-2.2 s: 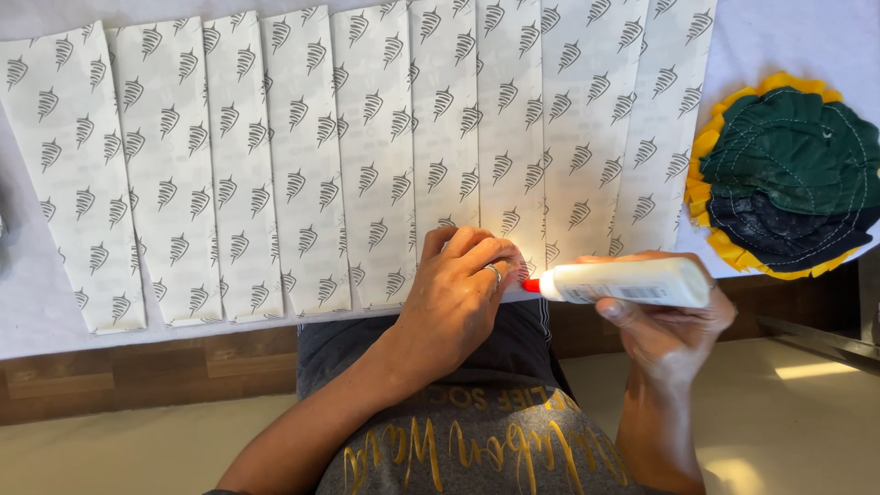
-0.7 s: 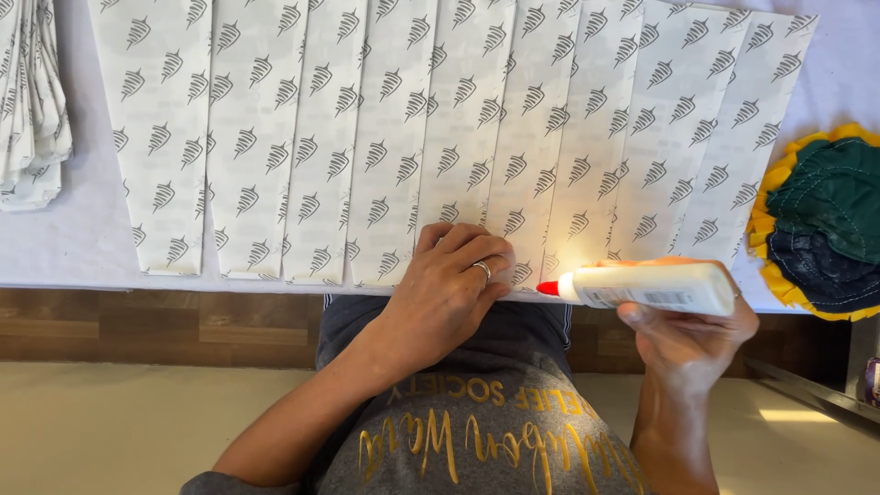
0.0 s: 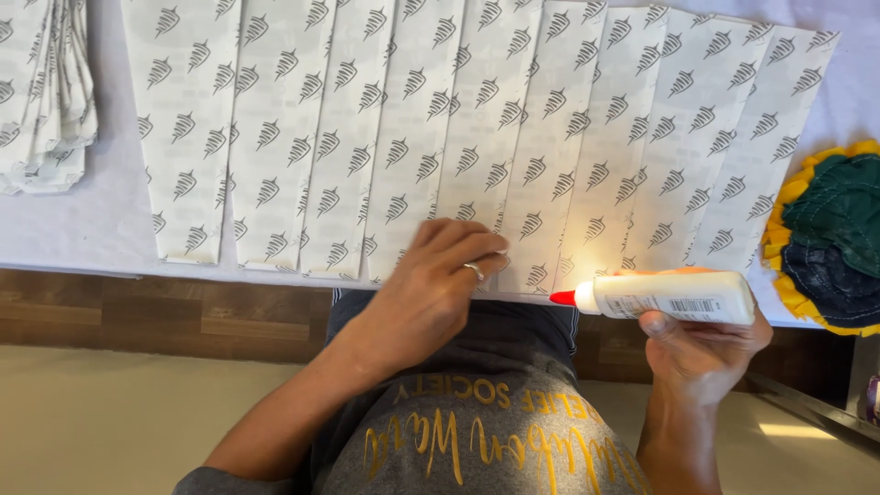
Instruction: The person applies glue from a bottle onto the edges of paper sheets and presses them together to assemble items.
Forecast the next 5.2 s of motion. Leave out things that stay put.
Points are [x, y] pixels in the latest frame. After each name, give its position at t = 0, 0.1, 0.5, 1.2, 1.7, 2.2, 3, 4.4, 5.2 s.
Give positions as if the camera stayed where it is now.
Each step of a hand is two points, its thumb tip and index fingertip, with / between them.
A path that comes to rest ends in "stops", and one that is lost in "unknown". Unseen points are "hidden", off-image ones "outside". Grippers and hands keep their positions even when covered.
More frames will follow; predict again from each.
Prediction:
white glue bottle with red tip: [663, 297] [643, 291] [549, 283] [549, 284] [600, 282] [473, 270] [453, 267] [424, 242] [452, 243]
left hand: [470, 270]/[501, 256] [453, 256]/[469, 258] [448, 299]/[447, 275] [450, 272]/[456, 269] [406, 276]/[443, 259] [379, 295]/[393, 258] [371, 266]/[388, 267] [310, 276]/[309, 253] [268, 253]/[282, 241]
right hand: [643, 312]/[679, 280] [625, 312]/[656, 276] [503, 308]/[538, 268] [512, 308]/[547, 268] [584, 302]/[618, 271] [444, 296]/[473, 259] [412, 297]/[442, 256] [402, 266]/[433, 237] [436, 264]/[464, 235]

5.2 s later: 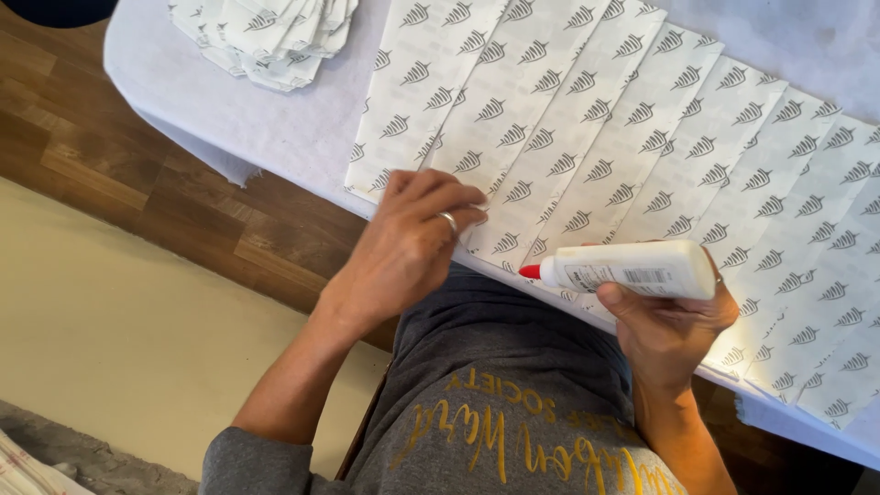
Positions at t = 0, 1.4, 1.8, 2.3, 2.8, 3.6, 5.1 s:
white glue bottle with red tip: [628, 271] [487, 207] [562, 215] [441, 169] [442, 172] [446, 175] outside
left hand: [459, 217]/[482, 211] [421, 206]/[433, 213] [389, 176]/[397, 175] [365, 198]/[370, 164] [358, 207]/[368, 163] [353, 189]/[372, 163] [848, 422]/[877, 420]
right hand: [605, 285]/[643, 267] [468, 234]/[501, 206] [536, 238]/[571, 207] [413, 199]/[441, 163] [411, 201]/[438, 159] [416, 204]/[445, 169] outside

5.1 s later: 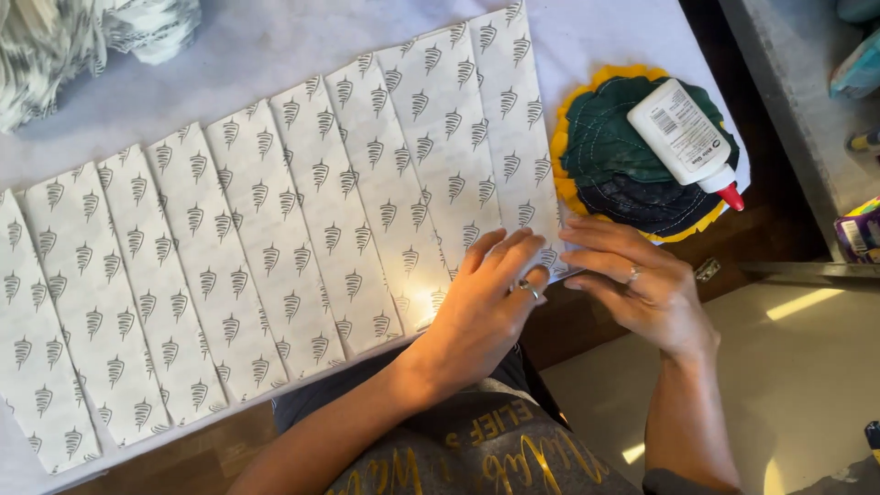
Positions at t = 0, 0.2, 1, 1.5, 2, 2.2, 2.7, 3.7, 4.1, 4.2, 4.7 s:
left hand: [530, 294]/[537, 278] [527, 275]/[528, 265] [514, 288]/[536, 269] [524, 269]/[527, 282] [504, 278]/[524, 266] [545, 270]/[527, 258] [519, 267]/[529, 252] [474, 298]/[476, 287] [469, 300]/[460, 300] [469, 302]/[457, 303] [469, 293]/[461, 301]
right hand: [566, 282]/[565, 259] [558, 274]/[562, 256] [577, 267]/[572, 265] [568, 256]/[580, 263] [568, 243]/[585, 237] [567, 242]/[582, 237] [561, 247]/[582, 233] [510, 297]/[514, 279] [507, 291]/[507, 288] [514, 288]/[507, 289] [499, 283]/[512, 288]

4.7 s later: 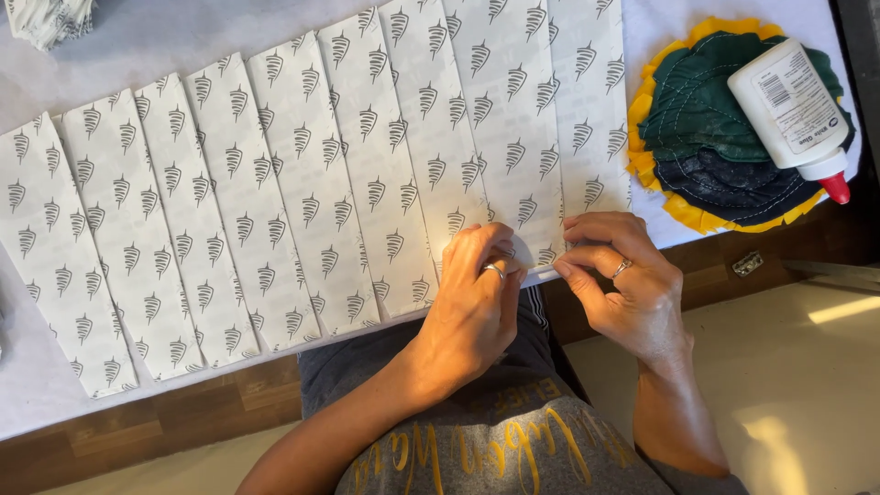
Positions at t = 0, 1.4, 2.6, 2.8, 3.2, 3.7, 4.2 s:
left hand: [517, 265]/[509, 273] [535, 264]/[515, 256] [680, 158]/[674, 167] [676, 148]/[677, 164] [689, 153]/[644, 149] [443, 304]/[450, 293] [450, 300]/[446, 298]
right hand: [552, 257]/[566, 264] [556, 244]/[568, 248] [710, 173]/[722, 161] [711, 173]/[724, 178] [700, 171]/[731, 204] [502, 297]/[492, 282] [487, 287]/[485, 281]

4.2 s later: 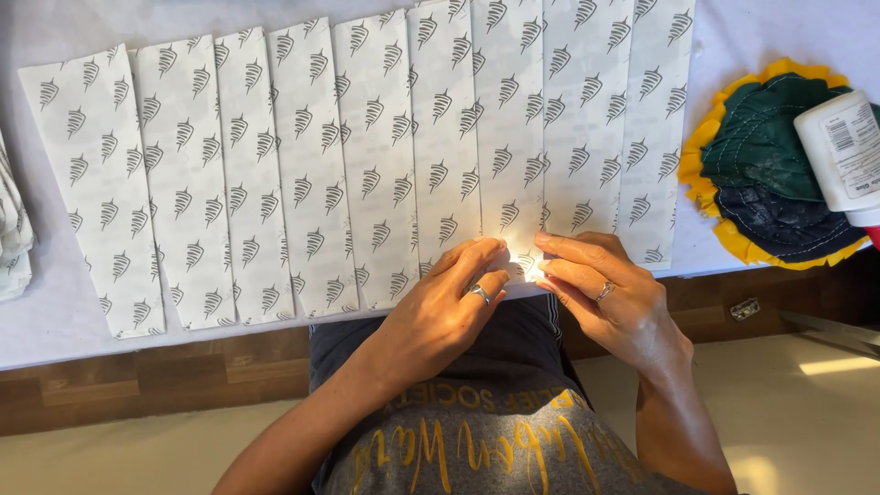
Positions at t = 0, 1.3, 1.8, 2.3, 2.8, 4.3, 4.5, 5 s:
left hand: [504, 285]/[502, 282] [502, 276]/[491, 284] [518, 276]/[498, 269] [499, 282]/[500, 275] [439, 298]/[432, 286] [423, 293]/[428, 290] [450, 285]/[433, 284] [420, 294]/[426, 288]
right hand: [541, 278]/[542, 271] [520, 272]/[540, 267] [538, 268]/[549, 258] [539, 267]/[546, 258] [464, 289]/[466, 284] [472, 277]/[470, 275] stops

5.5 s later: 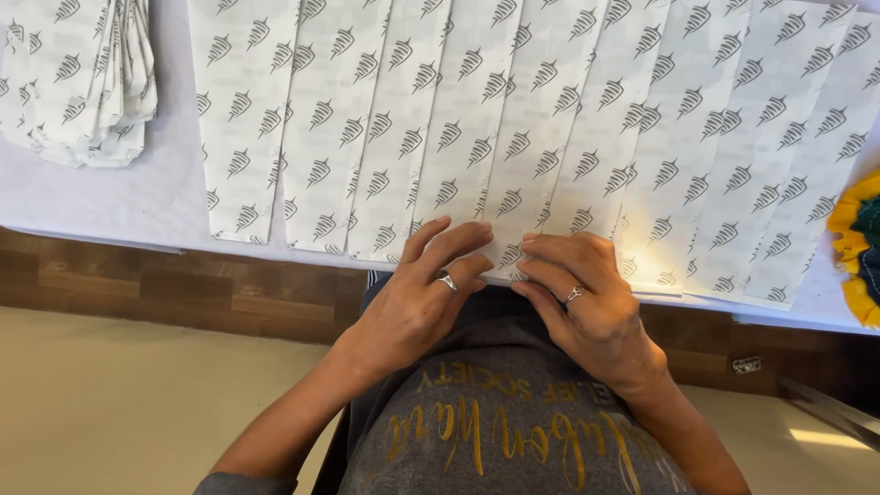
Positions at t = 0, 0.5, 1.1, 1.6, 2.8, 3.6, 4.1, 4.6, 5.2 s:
left hand: [486, 273]/[487, 263] [488, 271]/[480, 266] [490, 259]/[477, 264] [477, 251]/[481, 250] [421, 263]/[422, 253] [417, 258]/[425, 249] [426, 252]/[417, 248] [408, 246]/[414, 238] [423, 248]/[416, 233]
right hand: [515, 274]/[522, 267] [525, 272]/[526, 277] [524, 259]/[538, 270] [528, 261]/[529, 256] [454, 265]/[457, 258] [457, 259]/[461, 264] [458, 250]/[471, 259] [461, 251]/[462, 252] [442, 253]/[460, 250]

